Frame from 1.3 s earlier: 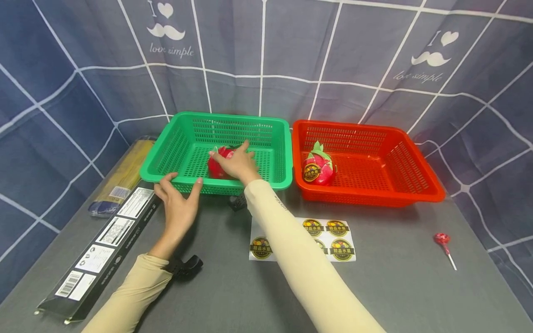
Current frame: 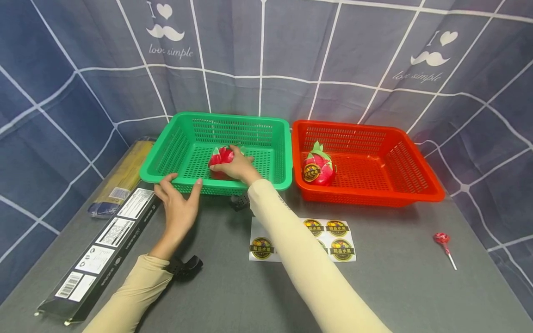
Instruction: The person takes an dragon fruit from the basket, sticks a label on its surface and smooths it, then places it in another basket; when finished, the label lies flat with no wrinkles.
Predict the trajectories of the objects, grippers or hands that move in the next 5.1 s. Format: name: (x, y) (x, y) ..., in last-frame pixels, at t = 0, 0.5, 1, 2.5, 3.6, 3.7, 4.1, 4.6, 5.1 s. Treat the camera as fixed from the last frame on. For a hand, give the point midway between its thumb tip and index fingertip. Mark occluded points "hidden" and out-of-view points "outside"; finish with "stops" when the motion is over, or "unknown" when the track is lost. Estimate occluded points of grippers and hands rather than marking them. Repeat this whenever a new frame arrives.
large red dragon fruit with green leaves: (222, 162) (222, 162) (222, 162) (233, 154) (292, 227) (299, 232) (314, 263) (317, 287) (317, 291)
right hand: (219, 155) (220, 158) (219, 158) (239, 149) (302, 232) (308, 239) (324, 270) (327, 287) (326, 291)

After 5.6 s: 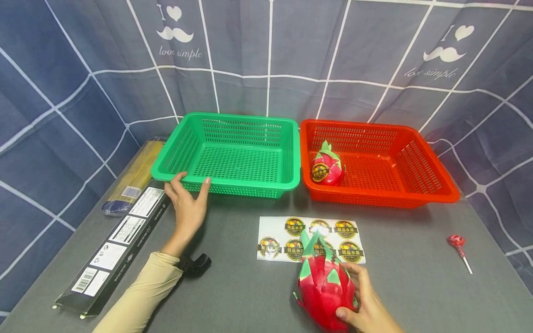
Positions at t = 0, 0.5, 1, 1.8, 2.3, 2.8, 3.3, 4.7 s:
left hand: (192, 176) (192, 177) (223, 191) (263, 239) unknown
right hand: (336, 287) (342, 276) (346, 265) (337, 212) (312, 205) (304, 216) (299, 221) (296, 226)

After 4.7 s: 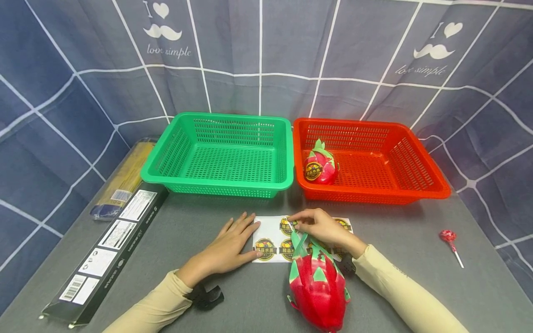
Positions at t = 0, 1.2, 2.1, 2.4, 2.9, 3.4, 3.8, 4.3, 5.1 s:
large red dragon fruit with green leaves: (318, 290) (318, 290) (318, 290) (318, 290) (320, 292) (321, 292) (321, 291) (302, 248) (299, 239)
round gold and black label sticker: (288, 226) (304, 219) (320, 243) (317, 261) (322, 264) (332, 257) (336, 250) (331, 248) (317, 253)
right hand: (291, 226) (307, 219) (327, 245) (323, 261) (327, 268) (337, 261) (341, 253) (339, 253) (326, 254)

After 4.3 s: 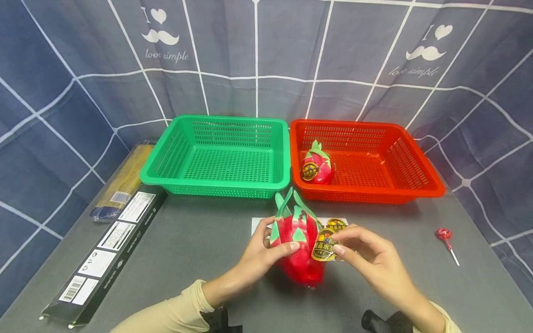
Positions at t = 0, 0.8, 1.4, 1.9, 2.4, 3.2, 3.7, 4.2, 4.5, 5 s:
round gold and black label sticker: (325, 245) (312, 251) (312, 250) (312, 250) (317, 259) (317, 264) (316, 263) (316, 262) (320, 263) (320, 265)
left hand: (288, 233) (282, 224) (282, 225) (282, 227) (286, 233) (288, 237) (287, 236) (287, 237) (288, 239) (289, 241)
right hand: (334, 250) (321, 251) (317, 249) (322, 237) (320, 241) (318, 241) (322, 242) (318, 243) (316, 244) (311, 249)

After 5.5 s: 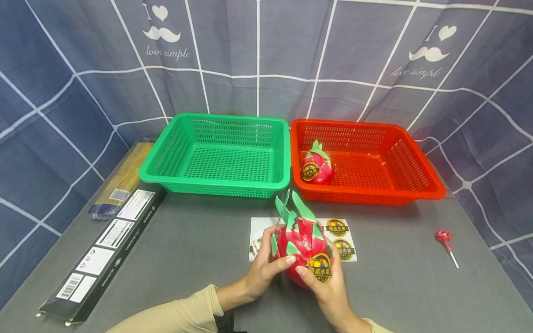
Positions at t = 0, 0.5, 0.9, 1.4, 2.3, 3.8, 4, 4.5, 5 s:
large red dragon fruit with green leaves: (301, 250) (300, 249) (301, 254) (301, 255) (307, 252) (385, 275) (386, 257) (384, 178) (364, 154)
round gold and black label sticker: (319, 268) (316, 266) (311, 269) (311, 271) (319, 268) (415, 301) (415, 284) (402, 186) (371, 153)
left hand: (289, 245) (288, 242) (288, 241) (288, 241) (294, 239) (310, 182) (310, 177) stops
right hand: (308, 254) (307, 251) (309, 235) (304, 246) (309, 242) (397, 262) (401, 248) (401, 165) (371, 139)

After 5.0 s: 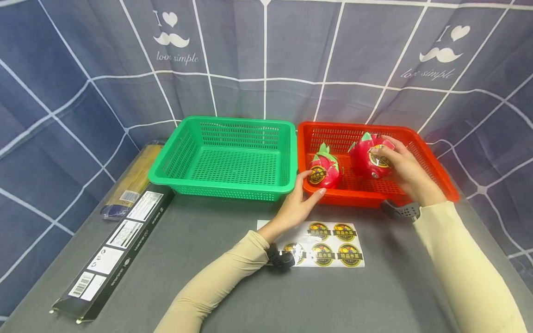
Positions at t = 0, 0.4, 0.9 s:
large red dragon fruit with green leaves: (372, 157) (366, 168) (365, 173)
round gold and black label sticker: (380, 156) (374, 161) (368, 171)
right hand: (379, 142) (368, 153) (366, 161)

